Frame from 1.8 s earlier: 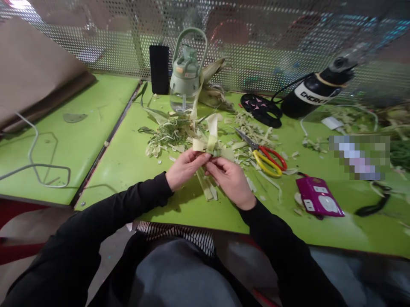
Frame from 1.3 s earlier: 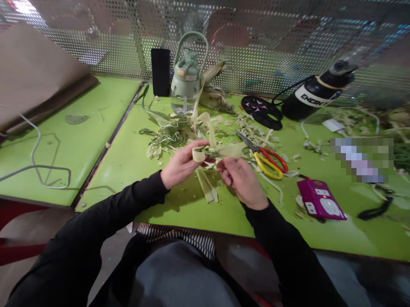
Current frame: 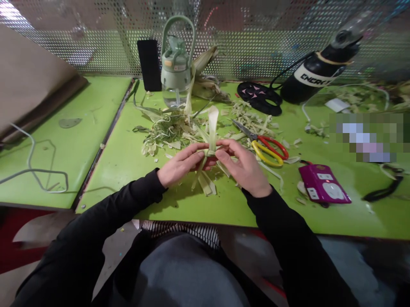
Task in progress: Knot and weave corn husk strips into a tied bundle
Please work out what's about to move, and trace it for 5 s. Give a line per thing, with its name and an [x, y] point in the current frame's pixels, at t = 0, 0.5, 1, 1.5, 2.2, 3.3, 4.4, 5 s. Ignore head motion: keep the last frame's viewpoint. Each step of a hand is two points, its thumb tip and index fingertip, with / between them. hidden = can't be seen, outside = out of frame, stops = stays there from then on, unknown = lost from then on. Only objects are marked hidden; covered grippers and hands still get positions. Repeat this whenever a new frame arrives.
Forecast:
knotted corn husk bundle: [211, 152] [213, 157] [214, 159] [205, 161] [206, 163] [206, 158] [215, 163] [203, 164]
left hand: [207, 153]/[210, 150] [210, 161]/[200, 167] [202, 154]/[197, 158] [198, 162]/[198, 163] [208, 169]/[210, 168] [203, 164]/[207, 161] [216, 169]/[210, 176] [209, 173]/[206, 177]
right hand: [214, 150]/[213, 146] [206, 163]/[207, 162] [213, 163]/[213, 156] [209, 163]/[211, 156] [216, 162]/[224, 161] [210, 154]/[210, 155] [220, 150]/[223, 160] [202, 161]/[204, 157]

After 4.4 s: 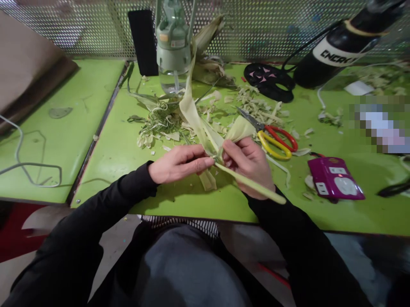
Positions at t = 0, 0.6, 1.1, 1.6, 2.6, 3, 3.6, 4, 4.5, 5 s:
knotted corn husk bundle: [217, 156] [203, 158] [209, 159] [209, 153] [212, 150] [209, 153] [210, 149] [208, 153] [209, 153] [215, 153]
left hand: [218, 163]/[210, 170] [210, 166]/[207, 171] [211, 169]/[210, 175] [206, 158]/[215, 155] [205, 154]/[202, 159] [208, 156]/[200, 168] [203, 154]/[200, 167] [198, 156]/[194, 164] [199, 157]/[195, 165] [202, 159]/[199, 170]
right hand: [223, 142]/[226, 152] [202, 154]/[205, 150] [207, 149]/[211, 155] [218, 141]/[211, 149] [209, 156]/[211, 146] [202, 163]/[209, 158] [204, 154]/[209, 147] [201, 162]/[203, 153] [199, 160]/[202, 152] [205, 157]/[209, 152]

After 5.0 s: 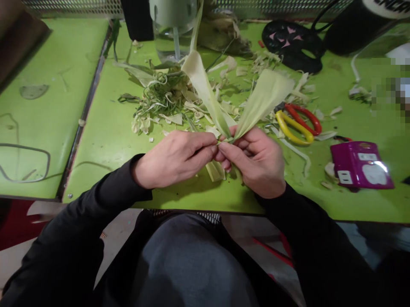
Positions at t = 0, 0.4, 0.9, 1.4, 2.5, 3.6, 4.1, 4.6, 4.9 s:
knotted corn husk bundle: [229, 139] [221, 134] [222, 140] [223, 145] [221, 155] [215, 142] [213, 134] [211, 141] [214, 142]
left hand: [213, 147]/[208, 160] [216, 141]/[210, 146] [226, 146]/[223, 148] [226, 143]/[223, 159] [226, 160]/[220, 169] [218, 147]/[212, 145] [211, 129]/[212, 135] [209, 148]/[212, 142] [209, 147]/[213, 143]
right hand: [218, 144]/[221, 137] [223, 134]/[221, 129] [229, 131]/[232, 139] [227, 128]/[232, 138] [241, 117]/[232, 141] [218, 149]/[219, 155] [214, 142]/[214, 148] [214, 148]/[219, 156] [216, 148]/[221, 157]

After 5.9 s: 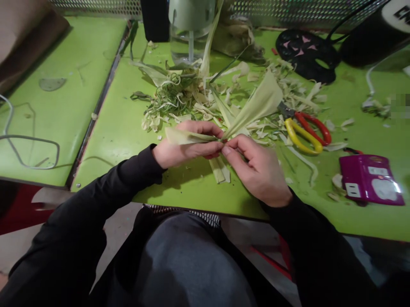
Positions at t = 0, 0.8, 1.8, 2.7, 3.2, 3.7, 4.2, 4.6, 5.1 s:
knotted corn husk bundle: [224, 139] [221, 141] [223, 151] [222, 138] [219, 129] [221, 126] [217, 114] [223, 124] [218, 121]
left hand: [223, 145]/[222, 143] [214, 144]/[221, 139] [227, 159]/[229, 161] [222, 138]/[223, 145] [210, 129]/[221, 130] [222, 133]/[215, 131] [219, 117]/[218, 121] [224, 125]/[225, 131] [217, 120]/[220, 123]
right hand: [222, 148]/[224, 155] [239, 129]/[228, 133] [216, 128]/[223, 131] [224, 130]/[224, 133] [235, 125]/[230, 135] [220, 137]/[223, 138] [242, 121]/[258, 107] [231, 124]/[235, 120] [224, 136]/[226, 139]

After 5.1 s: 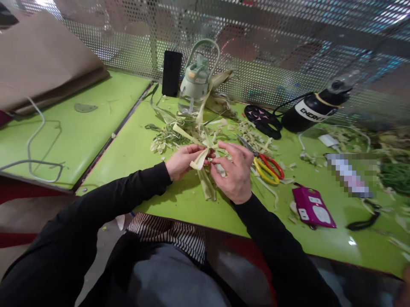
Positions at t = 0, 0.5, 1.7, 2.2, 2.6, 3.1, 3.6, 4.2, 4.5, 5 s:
knotted corn husk bundle: [208, 152] [215, 156] [211, 156] [212, 156] [208, 152] [210, 151] [210, 143] [212, 156] [210, 154] [208, 153]
left hand: [207, 151]/[209, 153] [215, 160]/[211, 161] [215, 158]/[210, 166] [214, 156]/[213, 159] [208, 150]/[205, 150] [209, 152]/[206, 148] [206, 149]/[210, 141] [208, 153]/[214, 150] [208, 159]/[210, 154] [210, 155]/[206, 149]
right hand: [211, 162]/[212, 164] [221, 161]/[220, 154] [213, 163]/[214, 156] [216, 160]/[215, 157] [206, 169]/[200, 166] [210, 167]/[212, 168] [217, 163]/[220, 159] [205, 172]/[202, 170] [215, 161]/[211, 160] [210, 160]/[211, 155]

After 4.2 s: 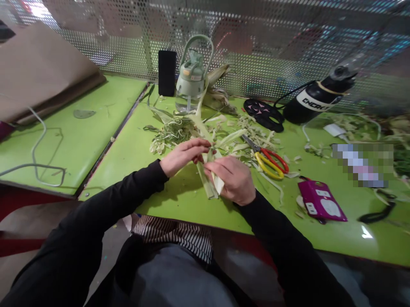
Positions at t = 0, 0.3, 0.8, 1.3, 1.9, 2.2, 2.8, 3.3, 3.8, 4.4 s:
knotted corn husk bundle: [211, 153] [208, 152] [207, 151] [208, 157] [208, 158] [206, 156] [208, 161] [208, 159] [213, 161] [212, 161]
left hand: [206, 150]/[213, 147] [207, 157]/[209, 151] [209, 152]/[205, 147] [207, 166]/[208, 166] [211, 165]/[206, 168] [205, 158]/[201, 160] [208, 175]/[202, 178] [214, 172]/[208, 180] [215, 176]/[210, 182] [215, 170]/[213, 174]
right hand: [205, 170]/[201, 168] [214, 158]/[210, 158] [209, 158]/[210, 153] [209, 161]/[211, 162] [210, 157]/[214, 158] [214, 160]/[213, 158] [206, 166]/[210, 158] [209, 158]/[210, 154] [217, 157]/[213, 151] [216, 160]/[211, 156]

